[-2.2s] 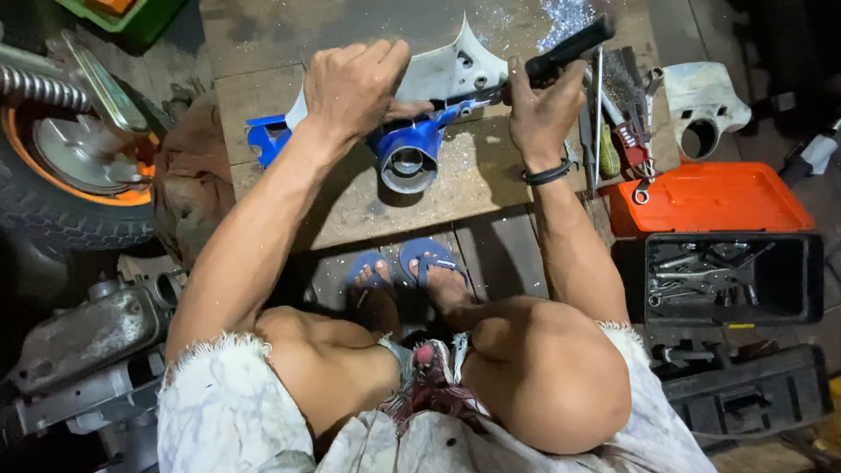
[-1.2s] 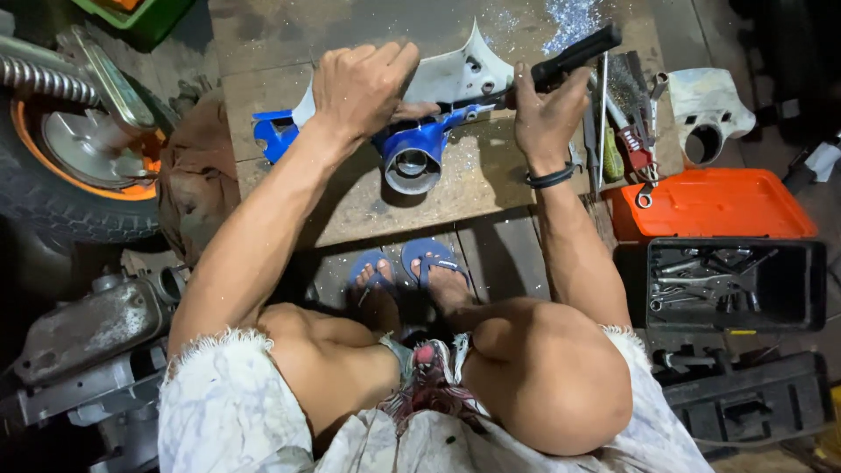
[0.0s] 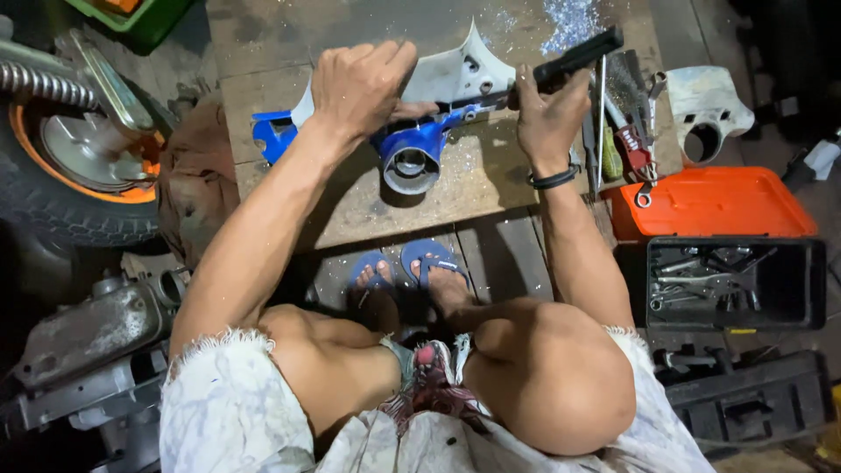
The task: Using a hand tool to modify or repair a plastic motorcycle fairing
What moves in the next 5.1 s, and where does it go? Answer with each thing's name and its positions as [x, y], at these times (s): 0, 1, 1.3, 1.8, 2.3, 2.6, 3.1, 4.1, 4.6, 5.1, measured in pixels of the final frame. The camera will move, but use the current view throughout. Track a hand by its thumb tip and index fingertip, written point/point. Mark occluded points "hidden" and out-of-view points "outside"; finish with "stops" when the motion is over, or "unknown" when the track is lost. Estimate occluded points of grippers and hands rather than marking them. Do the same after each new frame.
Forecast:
black-handled hand tool: [551, 71] [556, 84] [550, 87] [544, 87] [546, 88] [543, 91] [546, 88] [539, 100] [544, 91] [544, 94]
right hand: [524, 66]/[573, 42] [524, 79]/[551, 93] [518, 82]/[547, 109] [513, 80]/[529, 92] [515, 81]/[536, 112] [512, 83]/[532, 86] [519, 84]/[544, 113] [508, 96]/[522, 93] [508, 87]/[524, 93] [507, 92]/[534, 77]

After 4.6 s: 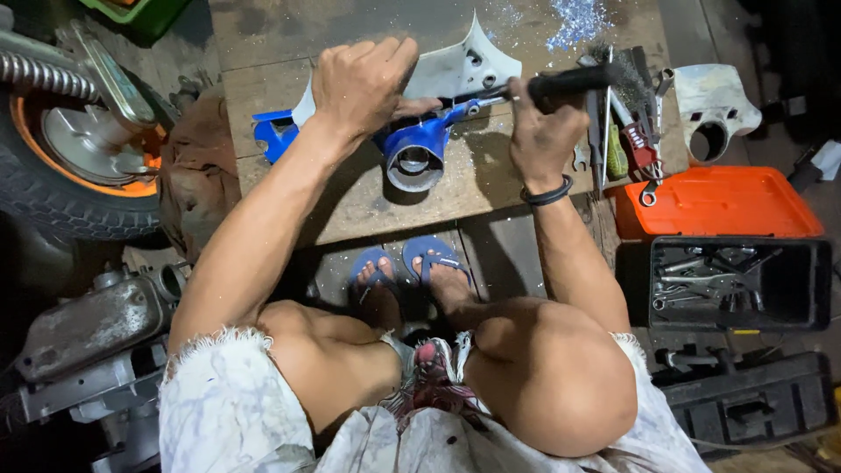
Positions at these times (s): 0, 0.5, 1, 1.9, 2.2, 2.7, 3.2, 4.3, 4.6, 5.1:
blue and white motorcycle handlebar fairing: [414, 116] [414, 116] [413, 116] [412, 90] [413, 86] [413, 90] [411, 94] [412, 102] stops
black-handled hand tool: [549, 85] [550, 89] [529, 96] [586, 89] [558, 76] [521, 83] [523, 70] [504, 80] [533, 75] [539, 82]
left hand: [449, 101]/[397, 64] [453, 108]/[393, 70] [452, 110]/[394, 67] [446, 53]/[394, 37] [447, 48]/[393, 37] [450, 54]/[395, 41] [451, 60]/[398, 42] [452, 69]/[397, 54] stops
right hand: [513, 81]/[529, 88] [512, 86]/[539, 71] [498, 96]/[511, 86] [561, 84]/[574, 69] [536, 75]/[547, 64] [498, 82]/[506, 75] [503, 70]/[506, 73] [479, 86]/[492, 75] [510, 73]/[508, 76] [519, 80]/[505, 93]

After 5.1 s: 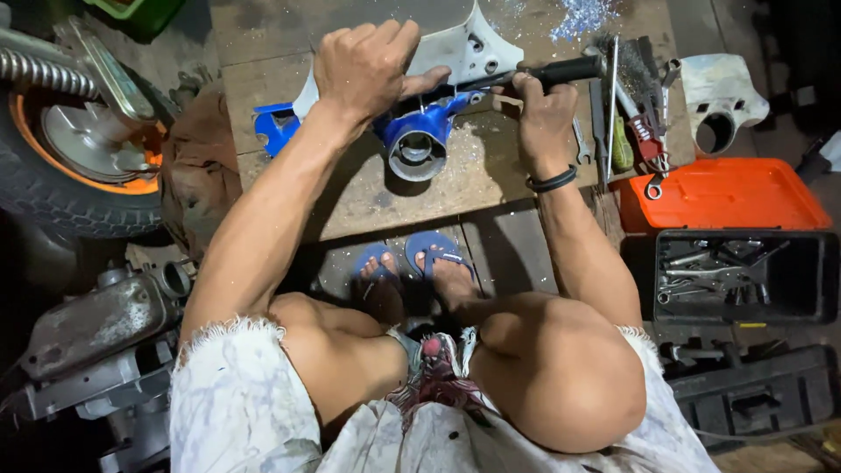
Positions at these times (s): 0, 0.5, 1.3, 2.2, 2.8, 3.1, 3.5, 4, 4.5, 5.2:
black-handled hand tool: [541, 75] [540, 79] [542, 77] [529, 79] [528, 102] [519, 81] [536, 80] [527, 98] [526, 77] [542, 82]
right hand: [521, 74]/[507, 87] [517, 77]/[526, 73] [525, 74]/[517, 76] [509, 77]/[513, 70] [506, 101]/[515, 89] [489, 80]/[503, 74] [517, 81]/[525, 73] [499, 102]/[510, 89] [497, 77]/[503, 71] [529, 83]/[536, 76]

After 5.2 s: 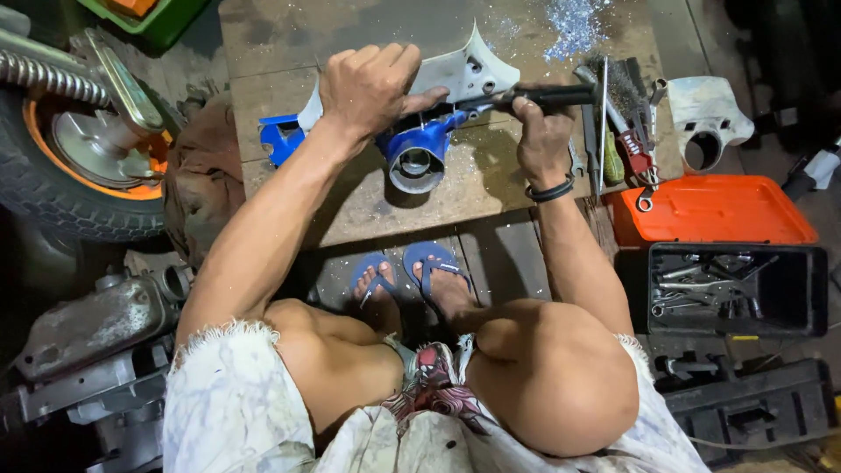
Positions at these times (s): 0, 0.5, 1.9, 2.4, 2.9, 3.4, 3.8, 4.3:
blue and white motorcycle handlebar fairing: [414, 114] [415, 115] [415, 82] [402, 84] [403, 85] [409, 85] [410, 96] [422, 117]
black-handled hand tool: [537, 97] [525, 103] [521, 131] [498, 134] [501, 141] [504, 142] [510, 136] [561, 129]
left hand: [453, 88]/[398, 73] [454, 87]/[399, 73] [403, 28]/[389, 22] [404, 89]/[397, 57] [328, 88]/[305, 64] [353, 132]/[319, 93] [365, 150]/[326, 123] [388, 166]/[344, 125]
right hand: [525, 98]/[532, 91] [504, 103]/[509, 92] [500, 128]/[510, 117] [481, 130]/[481, 121] [483, 138]/[486, 128] [486, 137]/[487, 130] [493, 134]/[494, 126] [552, 121]/[554, 109]

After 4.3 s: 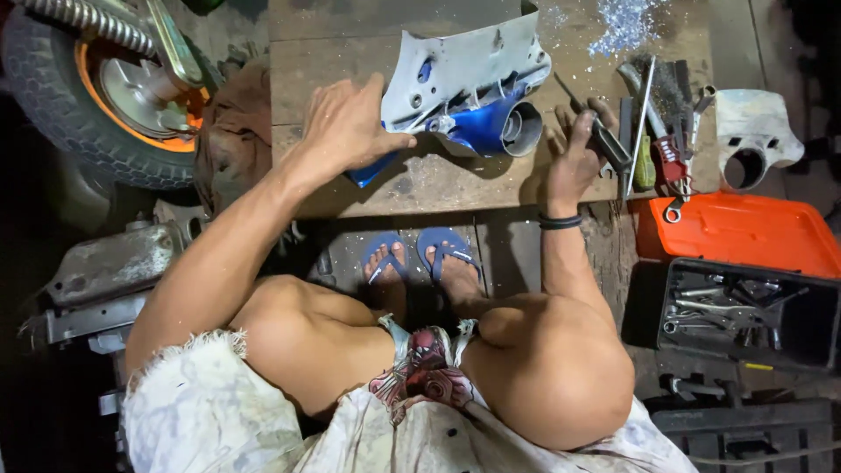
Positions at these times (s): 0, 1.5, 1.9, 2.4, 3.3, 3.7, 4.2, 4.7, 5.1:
blue and white motorcycle handlebar fairing: [453, 99] [461, 120] [459, 119] [456, 119] stops
black-handled hand tool: [595, 126] [620, 113] [561, 132] [556, 138] [564, 126] [550, 143] [541, 143] [548, 145] [550, 146]
left hand: [413, 145]/[374, 99] [459, 94]/[446, 110] [457, 95]/[444, 112] [453, 93]/[444, 109] [454, 92]/[440, 112] [454, 94]/[438, 112] [451, 93]/[446, 103] [450, 93]/[433, 115] [451, 92]/[435, 115]
right hand: [587, 116]/[591, 105] [594, 99]/[593, 95] [534, 122]/[529, 122] [530, 132]/[541, 111] [520, 126]/[540, 110] [512, 134]/[531, 127] [504, 136]/[523, 132] [512, 136]/[535, 128] [514, 136]/[532, 131]

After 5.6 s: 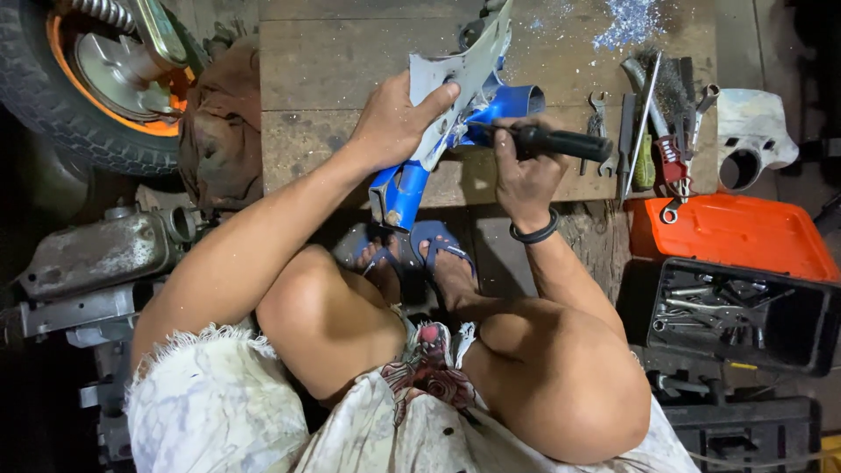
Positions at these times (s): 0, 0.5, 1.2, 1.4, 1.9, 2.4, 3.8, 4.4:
black-handled hand tool: [541, 138] [552, 143] [544, 134] [544, 134] [551, 131] [560, 128] [542, 133] [547, 132]
right hand: [502, 128]/[517, 124] [511, 131]/[519, 127] [505, 126]/[519, 116] [506, 124]/[511, 119] [511, 121]/[523, 115] [523, 115]/[547, 111] [505, 123]/[519, 123] [507, 124]/[520, 122]

